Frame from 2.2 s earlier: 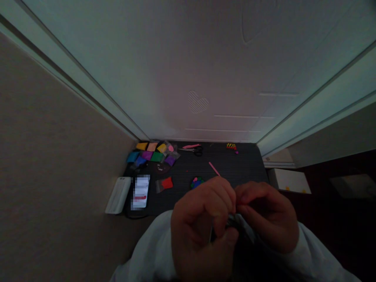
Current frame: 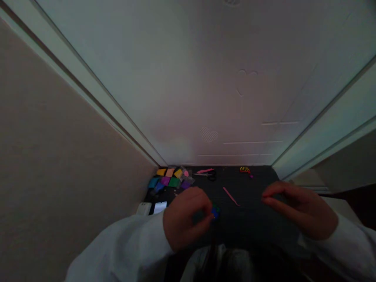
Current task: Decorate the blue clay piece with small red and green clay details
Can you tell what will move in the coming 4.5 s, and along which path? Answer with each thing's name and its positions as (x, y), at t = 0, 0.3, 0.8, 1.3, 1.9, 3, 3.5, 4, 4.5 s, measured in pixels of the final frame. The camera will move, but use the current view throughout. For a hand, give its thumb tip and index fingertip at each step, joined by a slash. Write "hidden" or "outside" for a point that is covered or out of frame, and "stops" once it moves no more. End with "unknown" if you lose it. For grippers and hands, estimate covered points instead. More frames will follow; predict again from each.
small red clay piece: (264, 198) (254, 204) (256, 212) (247, 219) (253, 214) (264, 221) (255, 231) (254, 231) (266, 226)
left hand: (208, 214)/(208, 217) (232, 243)/(231, 241) (223, 235)/(223, 229) (225, 241)/(225, 233) (238, 216)/(248, 206) (259, 236)/(269, 220) (246, 247)/(254, 230) (248, 247)/(254, 231) (262, 239)/(269, 225)
right hand: (264, 202)/(263, 199) (257, 210)/(256, 205) (260, 221)/(253, 212) (251, 227)/(245, 218) (250, 222)/(258, 219) (253, 230)/(270, 220) (244, 242)/(254, 215) (245, 245)/(250, 214) (250, 234)/(261, 208)

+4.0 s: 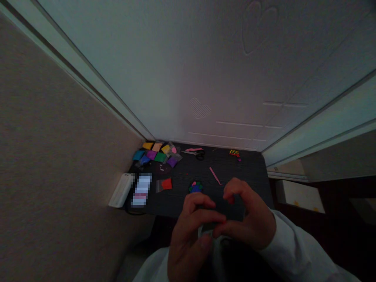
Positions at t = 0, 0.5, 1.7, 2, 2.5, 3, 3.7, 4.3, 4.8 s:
small red clay piece: (224, 222) (239, 219) (237, 223) (239, 225) (242, 223) (234, 218) (235, 224) (237, 227) (233, 228)
left hand: (212, 239)/(224, 221) (229, 235)/(241, 218) (222, 219)/(237, 225) (226, 218)/(243, 226) (224, 219)/(243, 223) (214, 214)/(236, 216) (216, 223)/(236, 223) (218, 228)/(238, 226) (216, 228)/(236, 227)
right hand: (212, 233)/(225, 203) (219, 224)/(237, 199) (221, 238)/(237, 199) (220, 235)/(236, 198) (220, 227)/(235, 200) (220, 222)/(235, 193) (219, 231)/(231, 200) (219, 233)/(230, 202) (217, 236)/(230, 204)

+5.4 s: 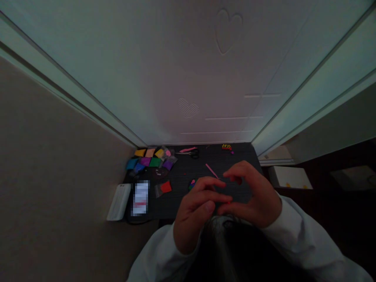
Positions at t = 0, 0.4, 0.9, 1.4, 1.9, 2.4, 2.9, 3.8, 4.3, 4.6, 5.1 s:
small red clay piece: (229, 202) (229, 202) (226, 196) (228, 194) (223, 189) (221, 187) (220, 187) (227, 184) (227, 184) (229, 186) (228, 187)
left hand: (214, 203)/(231, 201) (212, 202)/(230, 200) (210, 196)/(226, 196) (212, 195)/(226, 194) (221, 192)/(224, 193) (219, 190)/(221, 188) (219, 190)/(222, 190) (174, 182)/(176, 181) (169, 183)/(172, 182) (168, 185)/(171, 183) (182, 190)/(185, 186)
right hand: (217, 212)/(224, 179) (218, 210)/(226, 179) (223, 205)/(230, 176) (225, 199)/(231, 193) (224, 195)/(225, 191) (225, 195)/(221, 186) (226, 192)/(222, 189) (232, 188)/(228, 184) (232, 188)/(228, 184) (232, 190)/(230, 187) (231, 192)/(228, 190)

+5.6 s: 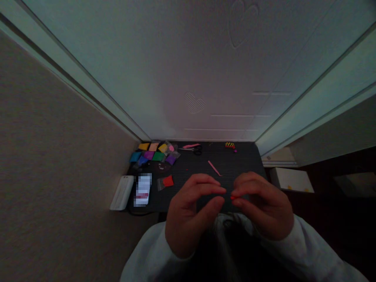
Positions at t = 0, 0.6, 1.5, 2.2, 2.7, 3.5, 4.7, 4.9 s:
small red clay piece: (233, 197) (229, 195) (235, 192) (235, 189) (233, 187) (230, 190) (227, 184) (227, 185)
left hand: (220, 200)/(227, 193) (225, 194)/(229, 195) (218, 191)/(227, 193) (218, 187)/(226, 190) (218, 187)/(226, 190) (221, 189)/(228, 190) (224, 186)/(226, 187) (221, 185)/(226, 187)
right hand: (234, 203)/(232, 197) (233, 200)/(232, 191) (237, 196)/(235, 194) (238, 194)/(235, 191) (237, 193)/(233, 188) (231, 194)/(233, 189) (231, 189)/(227, 185) (232, 190)/(227, 185)

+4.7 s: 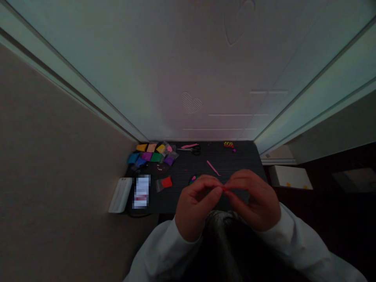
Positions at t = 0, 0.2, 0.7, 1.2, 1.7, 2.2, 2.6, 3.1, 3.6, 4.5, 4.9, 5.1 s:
small red clay piece: (224, 188) (224, 188) (225, 187) (224, 187) (223, 185) (223, 182) (222, 181) (221, 180) (221, 181) (219, 181) (220, 181) (222, 181)
left hand: (221, 190)/(224, 191) (218, 189)/(224, 191) (215, 187)/(222, 190) (214, 188)/(221, 188) (212, 186)/(221, 185) (207, 186)/(219, 181) (214, 184)/(220, 180) (217, 183)/(220, 183) (217, 182)/(220, 182) (204, 182)/(206, 185) (214, 182)/(218, 181) (219, 184)/(223, 184)
right hand: (229, 193)/(224, 189) (229, 193)/(224, 189) (230, 191)/(225, 189) (227, 193)/(226, 190) (227, 191)/(224, 187) (226, 186)/(224, 183) (225, 186)/(224, 182) (224, 186)/(221, 181) (223, 187)/(221, 183) (221, 183)/(219, 181) (225, 185)/(221, 183) (228, 186)/(224, 184)

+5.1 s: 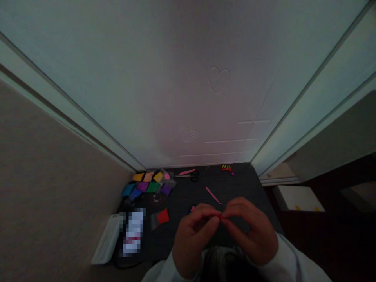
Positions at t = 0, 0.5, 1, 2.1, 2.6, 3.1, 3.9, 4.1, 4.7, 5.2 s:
small red clay piece: (221, 215) (221, 221) (219, 218) (220, 216) (219, 220) (214, 224) (214, 225) (215, 224) (215, 223) (213, 227)
left hand: (218, 219)/(222, 218) (219, 222)/(221, 222) (216, 220)/(219, 220) (212, 218)/(217, 218) (211, 220)/(217, 222) (206, 223)/(213, 223) (207, 223)/(215, 223) (207, 223)/(215, 222) (210, 226)/(216, 223) (211, 227)/(214, 228)
right hand: (227, 221)/(222, 219) (226, 228)/(221, 224) (224, 225)/(218, 221) (225, 218)/(222, 217) (224, 225)/(220, 224) (219, 229)/(215, 226) (219, 229)/(216, 228) (220, 229)/(216, 227) (220, 228)/(217, 228) (217, 235)/(215, 230)

